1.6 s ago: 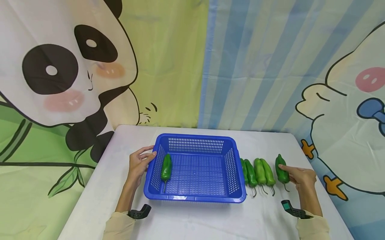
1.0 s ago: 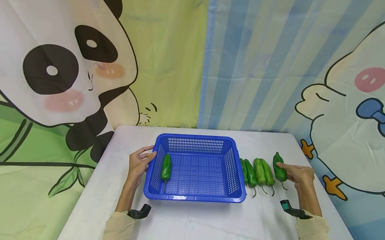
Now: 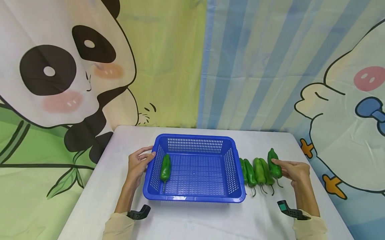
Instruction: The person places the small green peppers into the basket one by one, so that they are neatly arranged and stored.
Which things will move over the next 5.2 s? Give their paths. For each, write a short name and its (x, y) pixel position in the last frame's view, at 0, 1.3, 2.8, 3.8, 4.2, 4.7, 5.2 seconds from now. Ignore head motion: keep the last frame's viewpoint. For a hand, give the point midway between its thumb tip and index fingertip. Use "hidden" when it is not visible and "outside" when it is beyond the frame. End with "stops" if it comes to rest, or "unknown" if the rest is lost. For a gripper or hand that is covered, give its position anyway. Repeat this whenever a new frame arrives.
dark green pepper: (274, 164) (260, 157) (233, 152) (214, 155) (206, 156) (196, 160) (188, 161)
right hand: (276, 162) (261, 156) (234, 149) (213, 153) (204, 154) (194, 159) (186, 159)

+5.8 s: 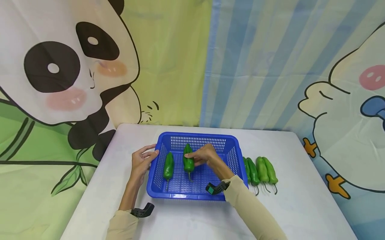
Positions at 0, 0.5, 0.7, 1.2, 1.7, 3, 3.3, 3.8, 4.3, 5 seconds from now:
dark green pepper: (188, 158) (185, 161) (184, 162) (182, 166) (181, 167) stops
right hand: (188, 156) (184, 159) (183, 161) (183, 162) (182, 162) (183, 161) (187, 161) (191, 160) (200, 157) (209, 155)

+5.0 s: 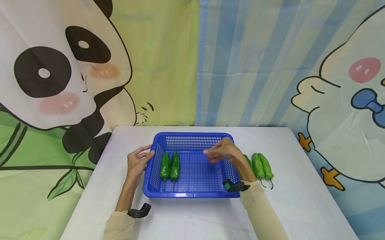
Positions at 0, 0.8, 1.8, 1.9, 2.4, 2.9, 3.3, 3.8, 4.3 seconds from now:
right hand: (204, 153) (223, 148) (256, 150) (258, 151) (265, 155) (271, 158) (273, 160) (271, 163) (267, 164)

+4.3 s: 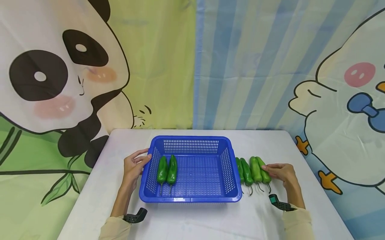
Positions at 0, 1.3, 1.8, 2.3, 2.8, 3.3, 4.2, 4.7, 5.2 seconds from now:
slender light green pepper: (264, 170) (264, 170) (266, 171) (269, 170) (270, 165) (266, 162) (257, 155) (247, 151) (233, 149)
right hand: (265, 168) (266, 168) (268, 168) (272, 167) (275, 163) (271, 160) (261, 154) (250, 150) (237, 148)

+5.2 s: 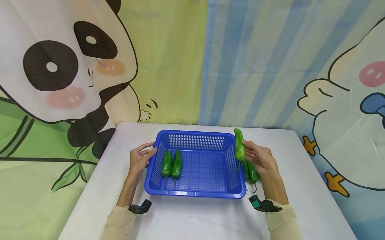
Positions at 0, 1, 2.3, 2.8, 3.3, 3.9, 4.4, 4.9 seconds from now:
slender light green pepper: (239, 145) (217, 148) (201, 154) (195, 155) (193, 154) (190, 154) (188, 157) (188, 159)
right hand: (243, 145) (218, 146) (202, 151) (196, 152) (194, 150) (191, 151) (188, 153) (188, 156)

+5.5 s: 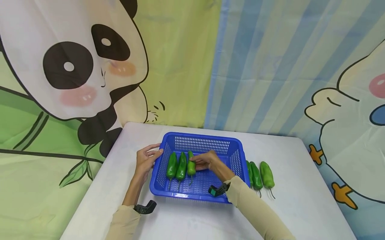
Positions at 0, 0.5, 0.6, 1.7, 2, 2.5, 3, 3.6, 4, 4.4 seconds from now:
right hand: (190, 160) (191, 161) (191, 161) (193, 161) (197, 158) (200, 158) (206, 155) (224, 149) (244, 149) (265, 154)

